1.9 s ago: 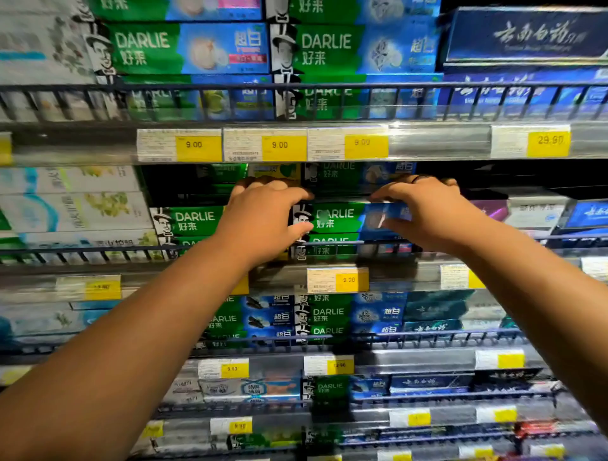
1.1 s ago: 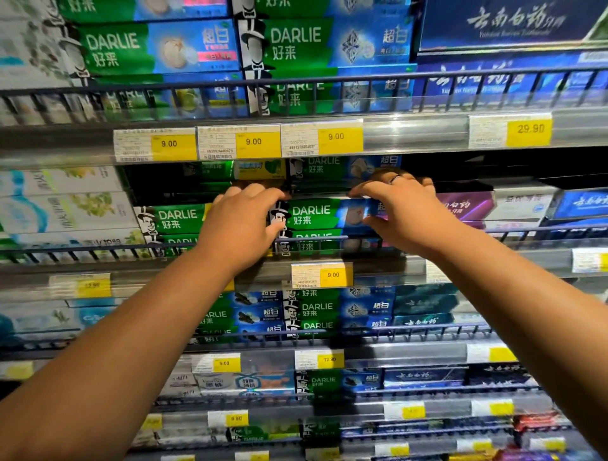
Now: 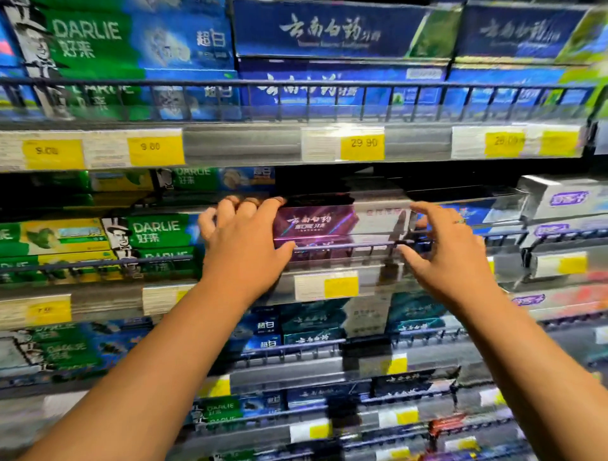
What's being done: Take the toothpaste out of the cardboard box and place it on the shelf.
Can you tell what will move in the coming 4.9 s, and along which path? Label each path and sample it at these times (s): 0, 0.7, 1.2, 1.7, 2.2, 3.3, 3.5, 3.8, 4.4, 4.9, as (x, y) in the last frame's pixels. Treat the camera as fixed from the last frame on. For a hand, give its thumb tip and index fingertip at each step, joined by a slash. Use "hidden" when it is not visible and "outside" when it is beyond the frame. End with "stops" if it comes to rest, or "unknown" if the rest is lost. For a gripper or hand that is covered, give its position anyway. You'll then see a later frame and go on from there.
left hand: (293, 237)/(277, 192) (317, 252)/(281, 212) (314, 257)/(284, 220) (310, 253)/(279, 216) (310, 256)/(279, 216) (307, 252)/(278, 214) (308, 254)/(278, 216) (330, 252)/(315, 223) (467, 266)/(449, 221) (471, 263)/(455, 218)
right hand: (399, 247)/(407, 206) (402, 231)/(394, 199) (401, 223)/(392, 193) (399, 227)/(389, 196) (414, 241)/(410, 226) (398, 251)/(402, 231) (399, 252)/(402, 232) (419, 252)/(418, 230) (512, 236)/(515, 212) (472, 220)/(479, 187)

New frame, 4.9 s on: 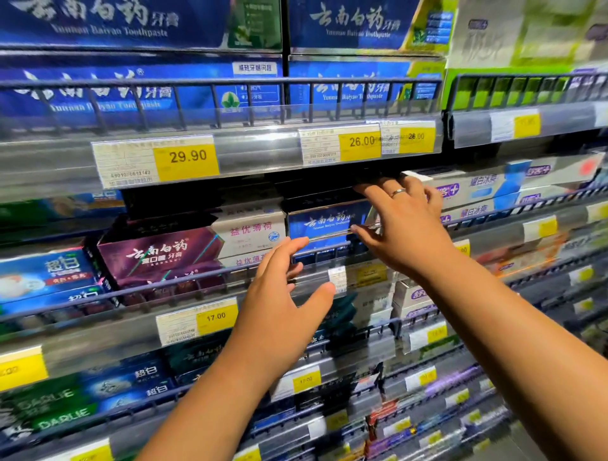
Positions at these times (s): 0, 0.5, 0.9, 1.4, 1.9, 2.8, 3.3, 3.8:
left hand: (335, 281)/(317, 231) (346, 253)/(340, 218) (306, 242)/(303, 211) (311, 239)/(304, 207) (335, 280)/(318, 248) (437, 252)/(424, 226) (464, 235)/(435, 200) (457, 226)/(423, 201)
right hand: (354, 224)/(359, 187) (377, 223)/(365, 192) (389, 232)/(376, 198) (390, 230)/(378, 198) (407, 250)/(402, 222) (467, 237)/(460, 215) (523, 207)/(534, 186) (513, 202)/(513, 182)

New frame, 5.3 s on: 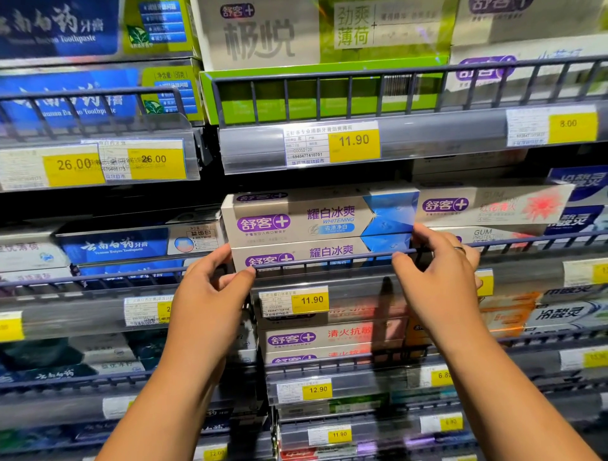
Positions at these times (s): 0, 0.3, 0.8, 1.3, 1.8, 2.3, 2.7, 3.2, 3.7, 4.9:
white Saky toothpaste box with red flower: (494, 204) (494, 204) (494, 204) (494, 204) (494, 204) (497, 205) (490, 206) stops
left hand: (251, 268)/(236, 241) (248, 266)/(231, 240) (255, 268)/(228, 236) (411, 318)/(402, 275) (487, 267)/(466, 226) (497, 243)/(475, 207) (483, 246)/(462, 210) (471, 244)/(442, 208) (476, 261)/(440, 220) (490, 265)/(466, 224)
right hand: (400, 252)/(408, 221) (403, 251)/(406, 224) (408, 259)/(413, 226) (499, 277)/(512, 238) (536, 231)/(568, 178) (530, 226)/(545, 180) (528, 227)/(539, 181) (524, 224)/(538, 177) (536, 214)/(549, 166) (550, 230)/(543, 209)

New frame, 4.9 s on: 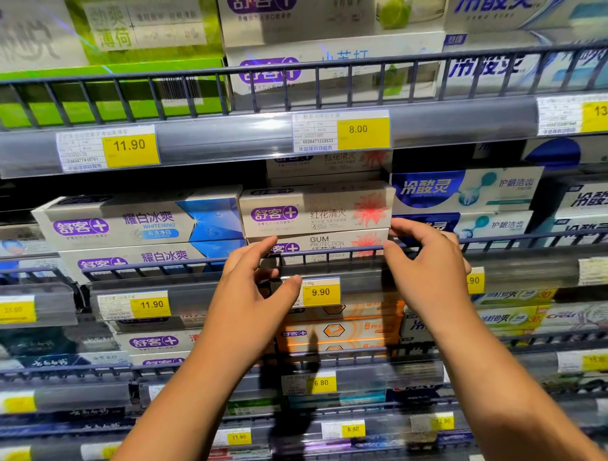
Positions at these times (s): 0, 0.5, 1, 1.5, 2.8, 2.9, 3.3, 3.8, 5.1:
white and blue Lengsuanling toothpaste box: (465, 190) (465, 190) (465, 190) (462, 187) (477, 188) (477, 187) (478, 190) (479, 189) (490, 186)
left hand: (299, 274)/(283, 231) (425, 270)/(408, 219) (482, 258)/(450, 204) (479, 249)/(448, 199) (480, 232)/(434, 188) (476, 229)/(429, 188) (470, 231)/(424, 199) (484, 242)/(420, 203) (459, 252)/(423, 205)
right hand: (388, 238)/(388, 217) (479, 228)/(491, 197) (516, 223)/(540, 193) (482, 204)/(500, 154) (508, 229)/(518, 201) (508, 229)/(518, 202) (508, 229)/(518, 201) (513, 230)/(522, 201) (520, 222)/(533, 194)

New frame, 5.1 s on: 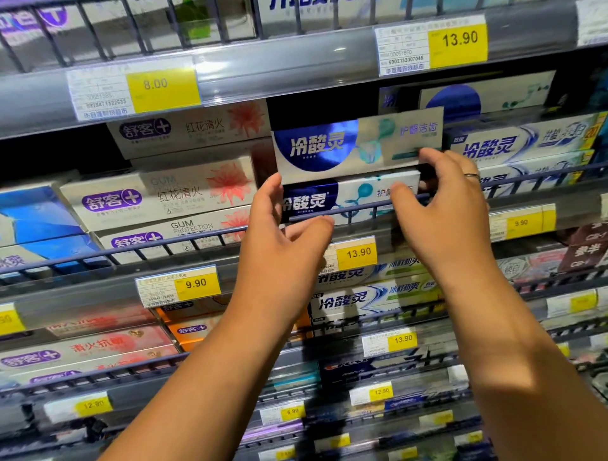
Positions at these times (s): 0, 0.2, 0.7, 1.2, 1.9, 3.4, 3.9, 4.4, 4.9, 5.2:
white and blue Lengsuanling toothpaste box: (358, 144) (349, 151) (344, 152) (346, 152) (345, 151) (349, 152) (356, 151) stops
left hand: (324, 222)/(287, 174) (320, 216)/(283, 165) (328, 220)/(279, 161) (323, 222)/(284, 169) (330, 221)/(281, 166) (323, 236)/(289, 181) (327, 240)/(291, 184) (322, 235)/(293, 182) (319, 238)/(289, 185) (305, 235)/(278, 184)
right hand: (394, 182)/(416, 150) (387, 191)/(407, 159) (388, 200)/(387, 177) (393, 183)/(399, 178) (412, 174)/(410, 166) (393, 180)/(407, 176) (414, 173)/(417, 172) (418, 183)/(415, 172) (412, 188)/(417, 174) (402, 187)/(410, 175)

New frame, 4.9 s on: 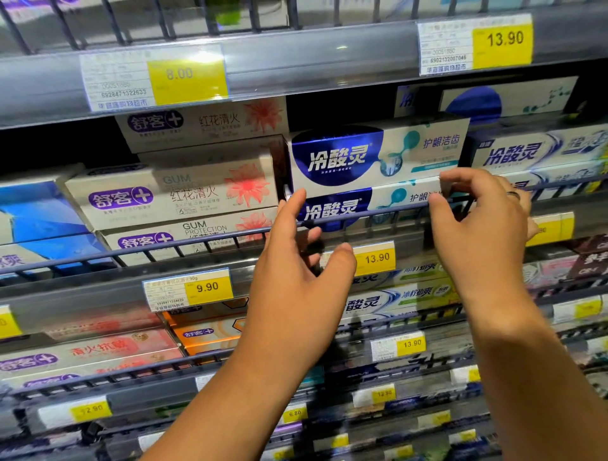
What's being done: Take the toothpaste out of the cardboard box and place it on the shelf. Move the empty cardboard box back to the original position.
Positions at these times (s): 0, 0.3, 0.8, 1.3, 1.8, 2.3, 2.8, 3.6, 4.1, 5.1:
left hand: (347, 245)/(315, 187) (333, 241)/(304, 186) (334, 235)/(304, 176) (328, 234)/(300, 184) (338, 237)/(305, 175) (303, 260)/(294, 216) (249, 266)/(245, 218) outside/(414, 385) outside outside
right hand: (436, 192)/(442, 179) (427, 191)/(435, 179) (430, 197)/(431, 178) (429, 201)/(428, 185) (436, 202)/(434, 186) (410, 215)/(414, 192) (348, 238)/(351, 202) outside outside outside

